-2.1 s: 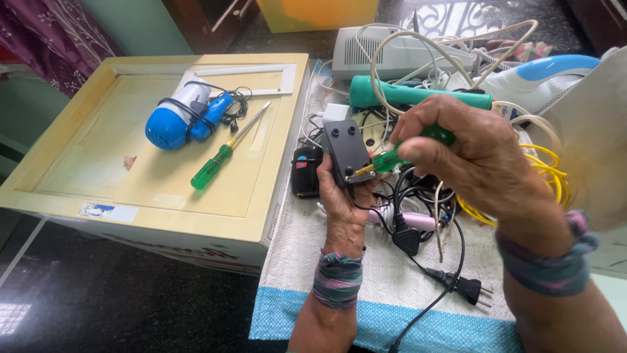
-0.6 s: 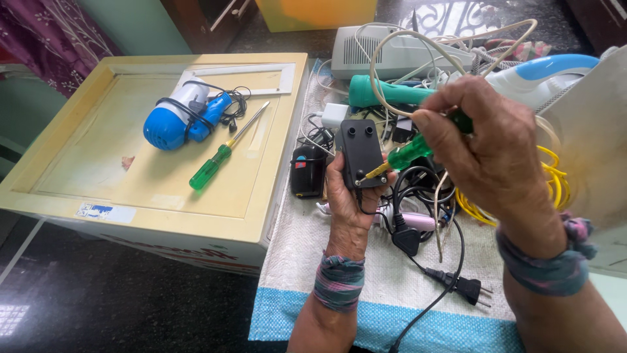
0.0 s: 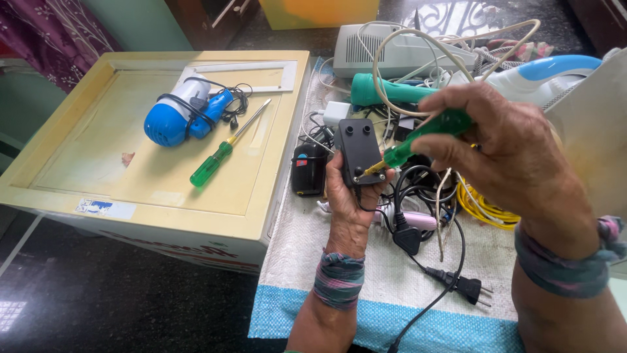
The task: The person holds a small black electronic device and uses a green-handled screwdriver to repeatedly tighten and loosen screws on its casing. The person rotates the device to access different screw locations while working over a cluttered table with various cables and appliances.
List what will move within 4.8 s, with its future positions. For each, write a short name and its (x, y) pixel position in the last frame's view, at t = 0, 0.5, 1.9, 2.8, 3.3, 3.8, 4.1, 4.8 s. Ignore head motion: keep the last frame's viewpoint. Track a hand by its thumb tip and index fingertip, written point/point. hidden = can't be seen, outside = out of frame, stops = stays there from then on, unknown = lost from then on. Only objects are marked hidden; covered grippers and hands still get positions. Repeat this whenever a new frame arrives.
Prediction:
black and grey power adapter: (361, 151) (357, 153) (371, 152) stops
green-handled screwdriver: (413, 144) (406, 153) (471, 98) (442, 127) (454, 133) (449, 135) (450, 133) (450, 128)
left hand: (335, 152)/(363, 142) (334, 153)/(360, 142) (360, 159)/(370, 138) (381, 164)/(357, 127) stops
right hand: (415, 146)/(428, 108) (419, 159)/(411, 138) (517, 65)/(530, 25) (442, 140)/(470, 95) (472, 151)/(482, 112) (462, 151)/(471, 108) (466, 148)/(480, 105) (451, 143)/(480, 100)

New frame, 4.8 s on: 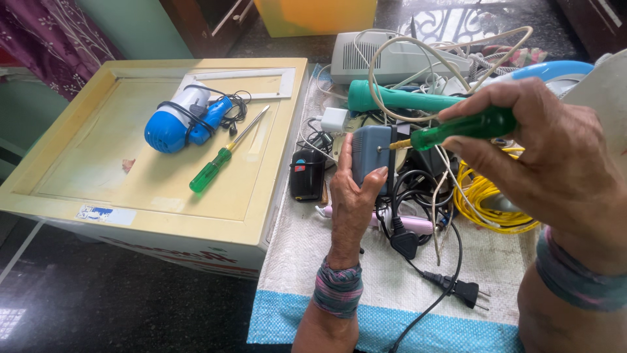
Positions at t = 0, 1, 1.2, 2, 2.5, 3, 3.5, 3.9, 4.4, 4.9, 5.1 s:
green-handled screwdriver: (446, 133) (440, 128) (439, 132) (439, 130) (436, 129) (438, 130) (438, 129) (436, 127) (430, 132) (429, 126) (427, 133)
left hand: (381, 170)/(352, 131) (372, 165)/(339, 133) stops
right hand: (447, 147)/(475, 106) (456, 139)/(463, 105) (449, 122)/(472, 109) (452, 149)/(459, 114) (443, 119)/(456, 110) (439, 127)/(474, 106) (456, 138)/(456, 114) (446, 119)/(469, 99) (450, 155)/(452, 109) (440, 112)/(448, 106) (443, 140)/(450, 114)

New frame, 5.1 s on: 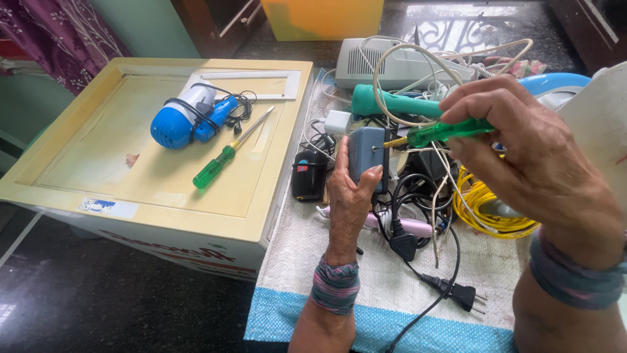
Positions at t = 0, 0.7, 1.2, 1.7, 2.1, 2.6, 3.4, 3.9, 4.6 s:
green-handled screwdriver: (433, 134) (435, 132) (441, 136) (437, 137) (442, 133) (437, 132) (446, 134) (443, 127) (435, 129)
left hand: (377, 167)/(347, 136) (376, 168)/(347, 136) (381, 168)/(351, 136) (378, 166)/(350, 136) (380, 167)/(353, 135) (373, 166)/(350, 137) (370, 170)/(355, 137) (342, 155)/(350, 133) (339, 154)/(346, 133)
right hand: (449, 141)/(456, 117) (450, 133)/(460, 114) (446, 126)/(471, 110) (453, 151)/(451, 121) (452, 127)/(476, 104) (447, 145)/(458, 126) (459, 152)/(472, 116) (463, 123)/(480, 103) (456, 141)/(463, 110)

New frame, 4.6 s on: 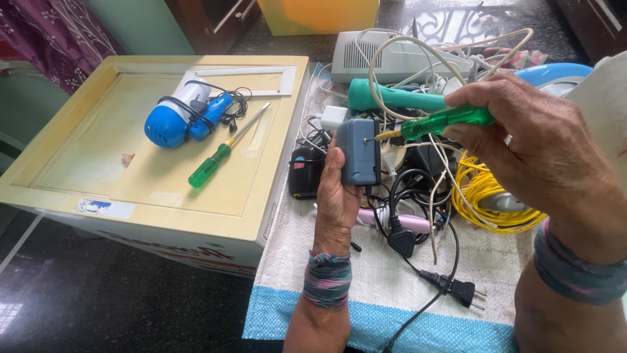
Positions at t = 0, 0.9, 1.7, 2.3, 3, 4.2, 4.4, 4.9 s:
black and grey power adapter: (358, 152) (357, 153) (360, 152) (361, 152) (361, 154) (375, 158) (377, 159) (369, 157)
green-handled screwdriver: (429, 125) (426, 130) (429, 127) (429, 123) (428, 121) (445, 127) (449, 125) (434, 130)
left hand: (334, 151)/(342, 130) (333, 150)/(343, 131) (337, 150)/(343, 130) (338, 149)/(347, 129) (338, 150)/(350, 130) (350, 151)/(364, 134) (353, 154)/(364, 137) (346, 151)/(361, 134)
right hand: (450, 137)/(457, 104) (443, 150)/(450, 112) (452, 142)/(452, 111) (441, 122)/(453, 105) (445, 106)/(453, 95) (461, 127)/(467, 103) (457, 106)/(488, 97) (450, 146)/(450, 110)

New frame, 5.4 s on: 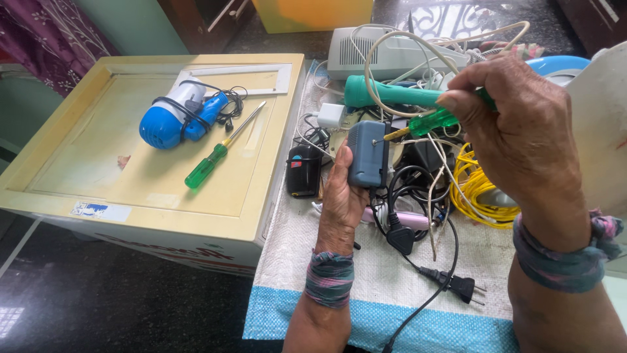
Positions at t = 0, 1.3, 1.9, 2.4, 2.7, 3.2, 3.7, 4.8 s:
right hand: (442, 101)/(464, 90) (440, 127)/(450, 88) (454, 135)/(446, 112) (448, 93)/(460, 81) (448, 121)/(449, 93) (454, 89)/(469, 82) (451, 129)/(445, 97) (446, 94)/(477, 74)

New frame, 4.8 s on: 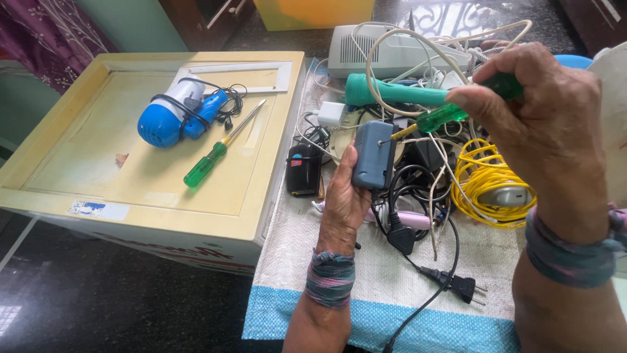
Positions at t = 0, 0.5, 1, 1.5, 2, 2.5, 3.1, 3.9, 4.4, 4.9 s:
green-handled screwdriver: (447, 113) (437, 118) (446, 110) (437, 117) (436, 113) (435, 113) (432, 123) (435, 115) stops
left hand: (347, 149)/(365, 135) (345, 147)/(365, 134) (349, 147)/(369, 134) (347, 147)/(370, 138) (347, 147)/(372, 137) (358, 149)/(380, 144) (360, 150)/(378, 143) (363, 153)/(381, 148) (365, 155)/(382, 146) (360, 153)/(380, 149)
right hand: (454, 91)/(485, 71) (461, 124)/(450, 96) (459, 82)/(471, 66) (447, 123)/(450, 87) (443, 90)/(441, 80) (427, 103)/(464, 70) (456, 133)/(436, 103) (448, 88)/(441, 88) (428, 113)/(462, 85) (436, 116)/(434, 91)

